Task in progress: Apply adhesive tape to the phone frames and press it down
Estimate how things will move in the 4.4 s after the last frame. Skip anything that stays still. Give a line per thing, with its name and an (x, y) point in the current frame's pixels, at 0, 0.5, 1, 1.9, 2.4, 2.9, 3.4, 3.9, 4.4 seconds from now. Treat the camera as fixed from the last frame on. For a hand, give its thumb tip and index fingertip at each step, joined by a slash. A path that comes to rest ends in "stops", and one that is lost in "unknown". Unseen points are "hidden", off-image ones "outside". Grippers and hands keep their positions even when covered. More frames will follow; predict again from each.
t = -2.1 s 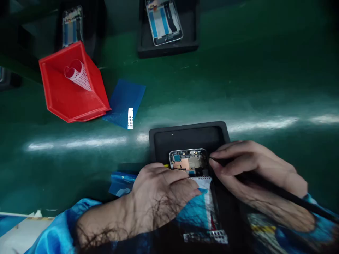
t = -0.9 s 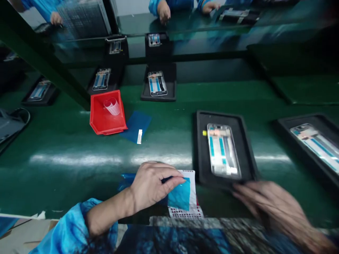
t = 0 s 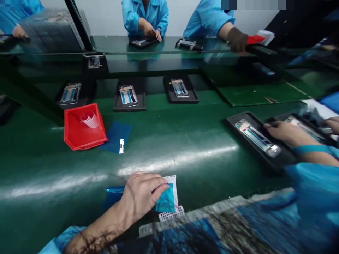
black tray with phone frame: (257, 139) (174, 181) (164, 182) stops
blue and white adhesive tape sheets: (168, 198) (172, 202) (170, 198) (172, 201) (172, 201) (174, 207) stops
long black stick tool: (210, 183) (202, 178) (201, 188) (194, 169) (195, 171) (194, 167) (187, 161) (186, 162) (187, 166)
left hand: (169, 181)/(168, 186) (172, 187)/(171, 188) (170, 186)/(170, 188) (169, 189)/(172, 193) (171, 187)/(171, 194) (172, 194)/(173, 198) stops
right hand: (258, 124)/(264, 121) (197, 168)/(191, 157) (173, 177)/(170, 181) (179, 169)/(188, 184) (181, 169)/(192, 186) (172, 168)/(187, 177) (163, 163)/(172, 169) (164, 163)/(171, 169) (166, 165)/(172, 173)

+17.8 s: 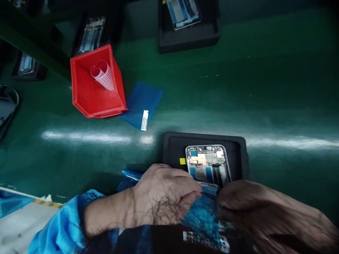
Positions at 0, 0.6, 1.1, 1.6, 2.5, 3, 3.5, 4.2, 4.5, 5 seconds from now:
long black stick tool: hidden (283, 203) (316, 170) (313, 177) (291, 221) (287, 222) (306, 157) (302, 171) stops
left hand: (198, 189)/(197, 201) (199, 189)/(197, 199) (198, 194)/(196, 197) (198, 191)/(198, 195) (196, 199)/(193, 205) unknown

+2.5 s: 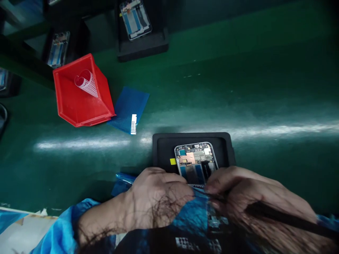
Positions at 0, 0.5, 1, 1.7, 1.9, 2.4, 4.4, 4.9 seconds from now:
black tray with phone frame: (196, 183) (196, 183) (196, 183) (196, 183) (196, 183) (196, 183) hidden outside
blue and white adhesive tape sheets: (194, 215) (193, 215) (193, 214) (193, 215) (194, 215) (194, 215) (193, 217) (180, 194)
long black stick tool: (270, 213) (268, 214) (280, 149) (278, 163) (277, 164) (278, 164) hidden (222, 62)
right hand: (213, 194)/(234, 219) (213, 195)/(232, 220) (214, 143)/(237, 153) (212, 147)/(228, 160) stops

